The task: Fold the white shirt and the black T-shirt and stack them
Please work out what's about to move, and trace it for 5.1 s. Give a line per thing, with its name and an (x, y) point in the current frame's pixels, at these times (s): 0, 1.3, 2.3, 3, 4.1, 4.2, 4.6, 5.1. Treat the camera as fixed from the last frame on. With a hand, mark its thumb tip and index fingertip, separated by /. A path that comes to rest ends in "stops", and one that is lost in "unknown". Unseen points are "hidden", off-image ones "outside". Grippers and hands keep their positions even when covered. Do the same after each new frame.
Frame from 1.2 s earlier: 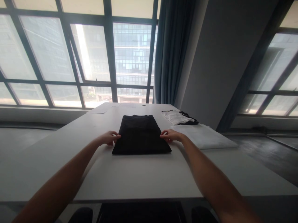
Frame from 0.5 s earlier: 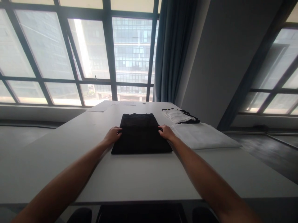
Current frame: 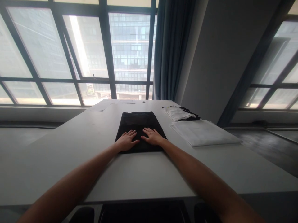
black T-shirt: (139, 130) (139, 130) (141, 132) (140, 123) (139, 131) stops
left hand: (140, 140)/(138, 133) (138, 140)/(138, 132) (119, 143)/(125, 136) (119, 118)/(120, 122) (118, 130)/(119, 126) (120, 129)/(120, 124) (137, 137)/(138, 132) (129, 131)/(124, 126)
right hand: (141, 136)/(142, 130) (143, 136)/(142, 129) (165, 139)/(157, 132) (161, 114)/(161, 117) (159, 129)/(158, 128) (157, 128)/(157, 126) (142, 134)/(141, 129) (152, 129)/(155, 125)

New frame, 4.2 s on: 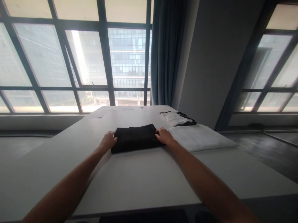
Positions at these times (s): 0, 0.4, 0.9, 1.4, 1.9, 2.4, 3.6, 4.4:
black T-shirt: (136, 138) (137, 137) (137, 137) (137, 137) (137, 137) (137, 137) (137, 137) (178, 125)
left hand: (118, 137)/(118, 132) (135, 145)/(136, 139) (127, 139)/(122, 134) (138, 133)/(135, 130) (125, 130)/(122, 127) (131, 138)/(127, 133) (120, 140)/(116, 137) (126, 145)/(121, 138)
right hand: (155, 134)/(155, 133) (140, 141)/(139, 136) (150, 135)/(153, 132) (150, 137)/(153, 133) (148, 134)/(149, 130) (139, 131)/(142, 128) (152, 129)/(156, 129) (185, 110)/(185, 107)

